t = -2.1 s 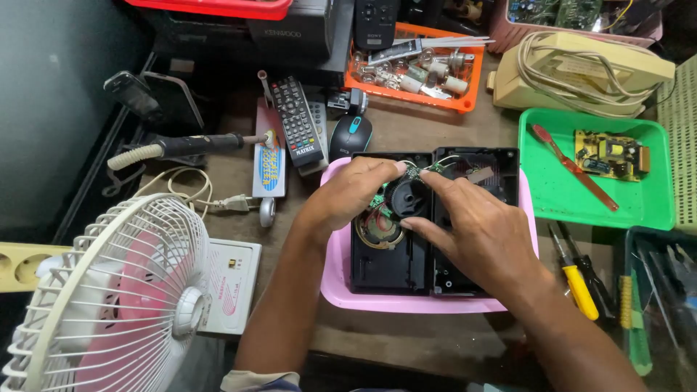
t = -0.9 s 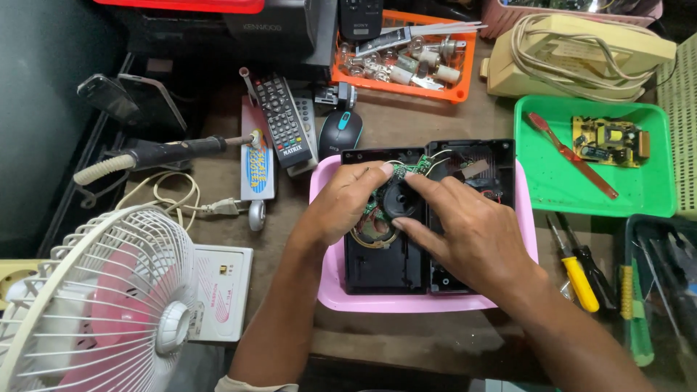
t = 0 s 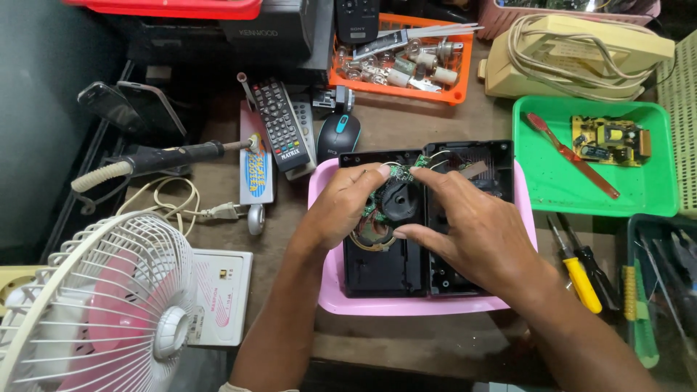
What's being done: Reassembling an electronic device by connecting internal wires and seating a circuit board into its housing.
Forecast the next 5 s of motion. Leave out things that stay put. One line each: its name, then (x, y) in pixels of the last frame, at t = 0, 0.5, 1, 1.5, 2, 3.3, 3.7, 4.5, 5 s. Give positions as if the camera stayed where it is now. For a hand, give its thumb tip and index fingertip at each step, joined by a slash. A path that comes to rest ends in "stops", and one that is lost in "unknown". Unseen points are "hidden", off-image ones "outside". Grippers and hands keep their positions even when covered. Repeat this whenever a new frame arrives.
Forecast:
left hand: (387, 167)/(375, 194) (391, 171)/(378, 200) (385, 166)/(390, 193) (384, 164)/(372, 192) (384, 165)/(382, 196) (380, 163)/(365, 187) (379, 162)/(368, 191) (379, 159)/(378, 188) (384, 163)/(382, 193)
right hand: (400, 233)/(416, 169) (393, 232)/(417, 187) (411, 235)/(412, 185) (419, 240)/(414, 198) (410, 257)/(409, 212) (380, 276)/(385, 209) (402, 265)/(391, 210) (437, 221)/(407, 200) (413, 230)/(404, 185)

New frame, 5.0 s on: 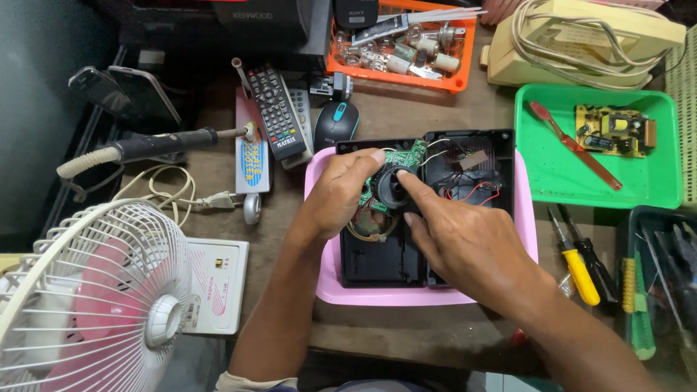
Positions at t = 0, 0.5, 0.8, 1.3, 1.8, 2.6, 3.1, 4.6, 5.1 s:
circuit board with black dial and white wires: (390, 180) (393, 183) (393, 180) (391, 179) (394, 178) (402, 186) (420, 206) (405, 203) (404, 202)
left hand: (382, 152)/(380, 182) (382, 157)/(366, 178) (384, 154)/(365, 177) (381, 152)/(370, 180) (383, 149)/(387, 180) (412, 195)/(430, 179) (417, 216)/(432, 178) (427, 242)/(413, 154) (424, 235)/(417, 166)
right hand: (411, 221)/(403, 174) (430, 216)/(394, 186) (424, 219)/(389, 191) (418, 241)/(392, 201) (431, 197)/(429, 170) (447, 180)/(459, 172) (456, 177)/(441, 172) (434, 191)/(439, 189) (435, 199)/(435, 201)

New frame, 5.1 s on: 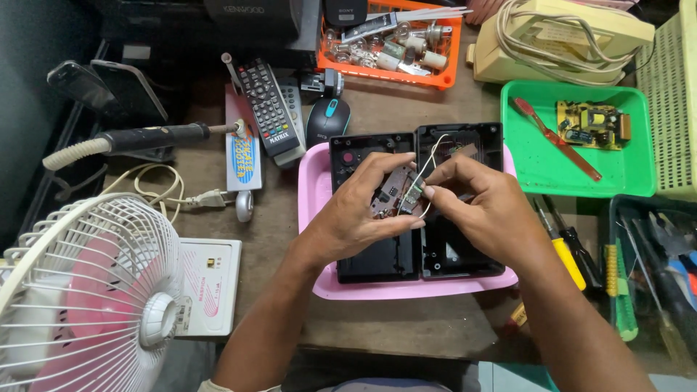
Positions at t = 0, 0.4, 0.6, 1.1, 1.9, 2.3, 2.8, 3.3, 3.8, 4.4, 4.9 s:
left hand: (420, 225)/(412, 158) (410, 208)/(416, 162) (411, 208)/(417, 164) (403, 192)/(411, 164) (406, 239)/(409, 162) (403, 248)/(408, 175) (402, 250)/(402, 177) (407, 236)/(403, 171) (407, 216)/(398, 156) (406, 224)/(397, 160) (402, 231)/(398, 169)
right hand: (429, 191)/(429, 193) (430, 193)/(428, 188) (428, 193)/(426, 191) (422, 226)/(426, 176) (425, 214)/(418, 176) (426, 214)/(416, 179) (425, 213)/(422, 185) (480, 186)/(469, 137) (391, 236)/(402, 213) (452, 161)/(442, 145) (435, 172)/(416, 158)

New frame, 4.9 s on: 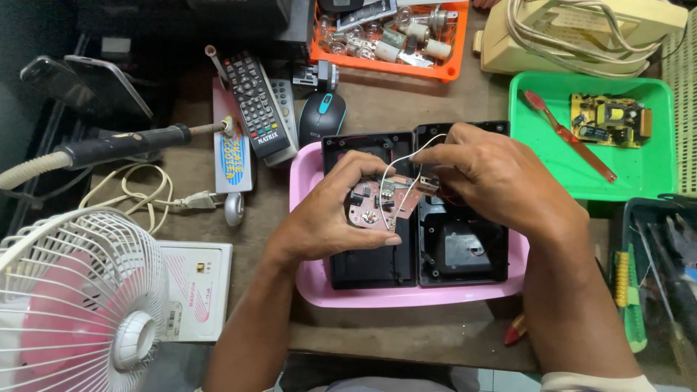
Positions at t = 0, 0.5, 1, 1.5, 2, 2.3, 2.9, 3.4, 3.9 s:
circuit board with black dial and white wires: (382, 200) (377, 189) (371, 181) (380, 195) (378, 190) (371, 181) (361, 175) stops
left hand: (397, 243)/(394, 175) (397, 226)/(383, 159) (396, 217)/(375, 148) (405, 232)/(391, 161) (401, 225)/(386, 155) (396, 216)/(371, 147) (393, 207)/(356, 138) stops
right hand: (435, 176)/(415, 160) (442, 166)/(434, 156) (454, 175)/(429, 153) (409, 181)/(398, 153) (431, 177)/(430, 168) (438, 175)/(439, 165) (425, 176)/(421, 164) (415, 184)/(403, 147) (420, 181)/(397, 154)

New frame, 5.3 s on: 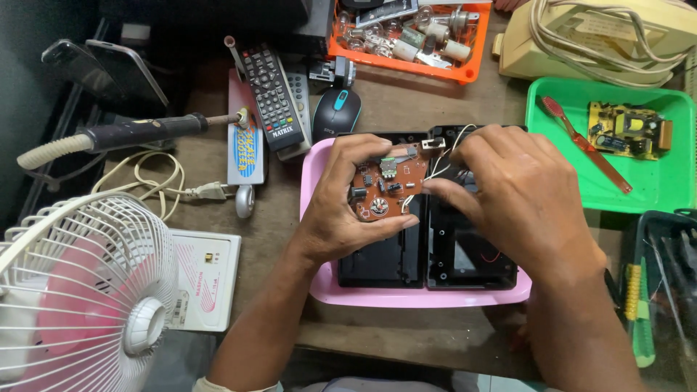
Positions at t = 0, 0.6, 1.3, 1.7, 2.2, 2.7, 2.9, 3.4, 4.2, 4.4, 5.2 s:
circuit board with black dial and white wires: (389, 183) (397, 187) (403, 193) (408, 201) (407, 185) (394, 191) stops
left hand: (414, 222)/(388, 147) (417, 230)/(399, 156) (420, 232)/(399, 152) (421, 236)/(407, 165) (416, 227)/(386, 138) (397, 190)/(398, 152) (392, 183)/(398, 156) (391, 185)/(390, 161) (394, 191)/(394, 166) stops
right hand: (424, 184)/(469, 167) (439, 188)/(444, 144) (445, 187)/(443, 151) (429, 183)/(419, 165) (434, 170)/(427, 154) (417, 179)/(415, 158) (410, 183)/(408, 160) (430, 178)/(425, 160) (420, 188)/(426, 183) stops

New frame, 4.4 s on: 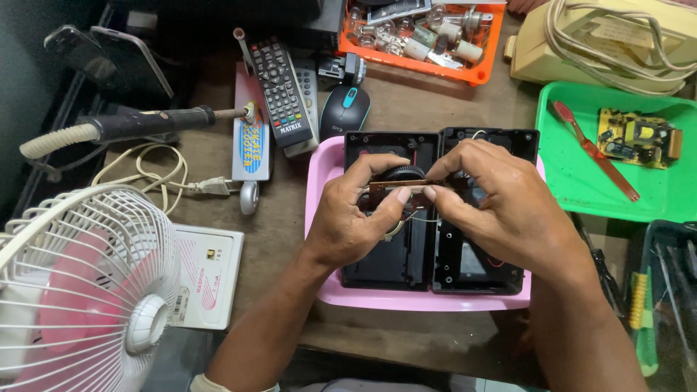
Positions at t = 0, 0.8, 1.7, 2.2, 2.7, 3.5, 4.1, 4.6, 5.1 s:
left hand: (405, 193)/(406, 167) (404, 194)/(405, 168) (399, 184)/(398, 162) (396, 181)/(404, 161) (395, 182)/(404, 158) (409, 204)/(408, 152) (430, 238)/(423, 164) (422, 219)/(418, 170) (415, 211)/(411, 163)
right hand: (431, 192)/(437, 186) (429, 192)/(434, 189) (427, 196)/(426, 164) (426, 188)/(420, 169) (438, 182)/(431, 181) (449, 179)/(436, 169) (447, 179)/(437, 170) (440, 179)/(431, 170) (436, 188)/(430, 166)

